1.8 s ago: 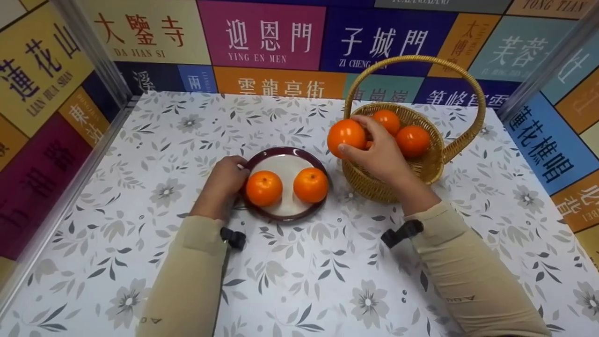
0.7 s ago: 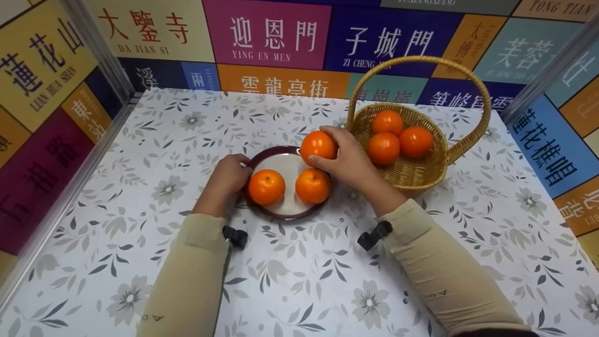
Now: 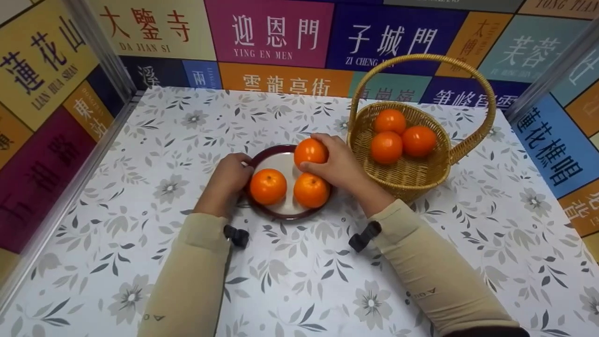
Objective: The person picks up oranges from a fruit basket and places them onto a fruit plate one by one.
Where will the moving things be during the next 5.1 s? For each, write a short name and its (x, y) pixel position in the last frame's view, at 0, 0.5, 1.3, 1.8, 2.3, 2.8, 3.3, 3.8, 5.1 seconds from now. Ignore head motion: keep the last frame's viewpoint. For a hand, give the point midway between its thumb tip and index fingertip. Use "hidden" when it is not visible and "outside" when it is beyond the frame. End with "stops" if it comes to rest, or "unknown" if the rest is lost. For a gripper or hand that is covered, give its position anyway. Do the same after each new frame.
right hand: (312, 145) (311, 146) (311, 147) (312, 146) (319, 141) (336, 129) (371, 117) (384, 119) (385, 140)

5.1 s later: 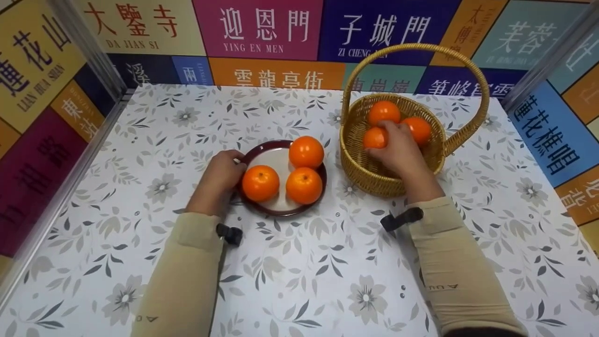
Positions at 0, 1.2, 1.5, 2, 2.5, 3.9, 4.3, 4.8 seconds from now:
orange: (378, 141) (379, 140) (380, 138) (381, 133) (378, 127) (345, 119) (331, 120) (310, 124)
right hand: (378, 133) (379, 134) (380, 130) (383, 124) (378, 119) (346, 111) (331, 111) (310, 117)

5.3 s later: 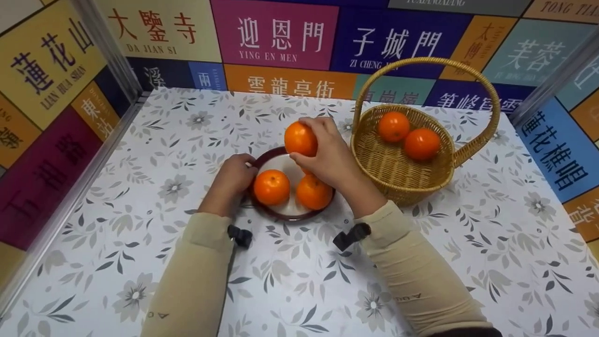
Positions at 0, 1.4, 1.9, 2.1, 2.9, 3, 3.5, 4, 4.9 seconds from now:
orange: (301, 139) (278, 151) (277, 155) (277, 155) (276, 155) (276, 155) (282, 150) stops
right hand: (301, 133) (275, 147) (274, 150) (274, 150) (275, 149) (276, 149) (282, 137) (302, 119) (369, 111)

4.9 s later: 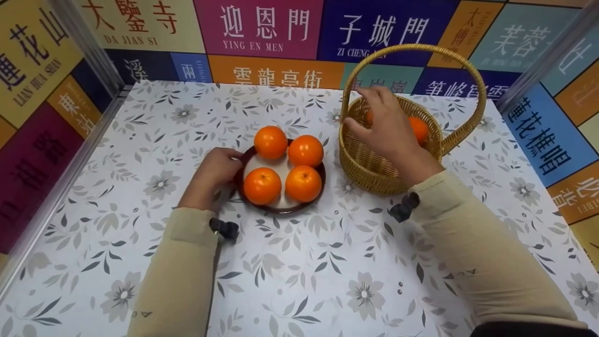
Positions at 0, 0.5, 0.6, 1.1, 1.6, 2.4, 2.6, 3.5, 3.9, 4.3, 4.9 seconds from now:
orange: (414, 131) (414, 131) (414, 131) (408, 129) (406, 131) (405, 132) (405, 133) (397, 133) (386, 130) (372, 129) (346, 140)
right hand: (357, 100) (388, 103) (392, 106) (400, 118) (404, 124) (405, 126) (405, 128) (399, 126) (390, 125) (373, 125) (347, 137)

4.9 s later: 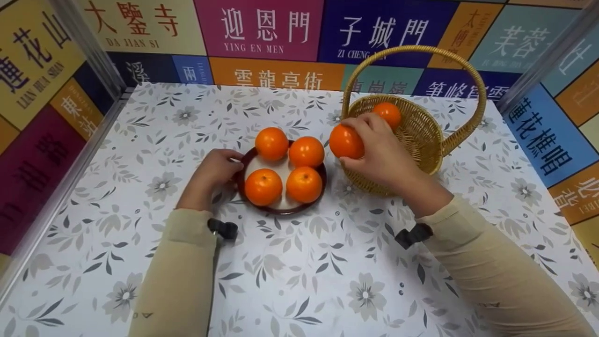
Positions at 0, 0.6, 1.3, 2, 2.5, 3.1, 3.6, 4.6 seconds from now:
orange: (306, 153) (306, 153) (302, 151) (297, 147) stops
orange: (346, 141) (330, 159) (321, 172) (313, 173) stops
orange: (263, 186) (263, 186) (257, 181) (253, 176) stops
orange: (304, 184) (304, 184) (293, 191) (285, 194) stops
right hand: (347, 138) (331, 157) (322, 169) (313, 169) (311, 167) (313, 168) (318, 166) (349, 118)

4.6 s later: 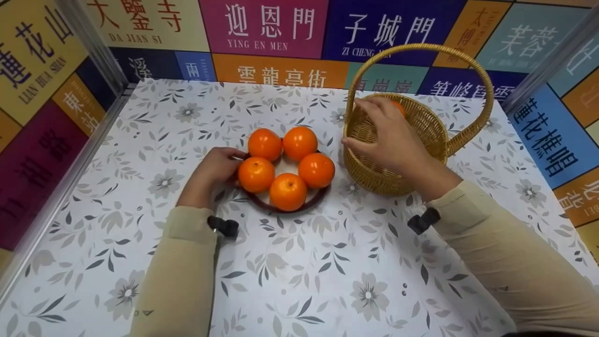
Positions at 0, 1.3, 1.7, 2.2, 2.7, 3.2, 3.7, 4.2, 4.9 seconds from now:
orange: (391, 115) (391, 115) (391, 115) (387, 117) (386, 119) (385, 120) (384, 124) (383, 130) (378, 128)
right hand: (354, 116) (392, 85) (390, 89) (387, 101) (384, 108) (382, 110) (381, 114) (380, 119) (376, 117)

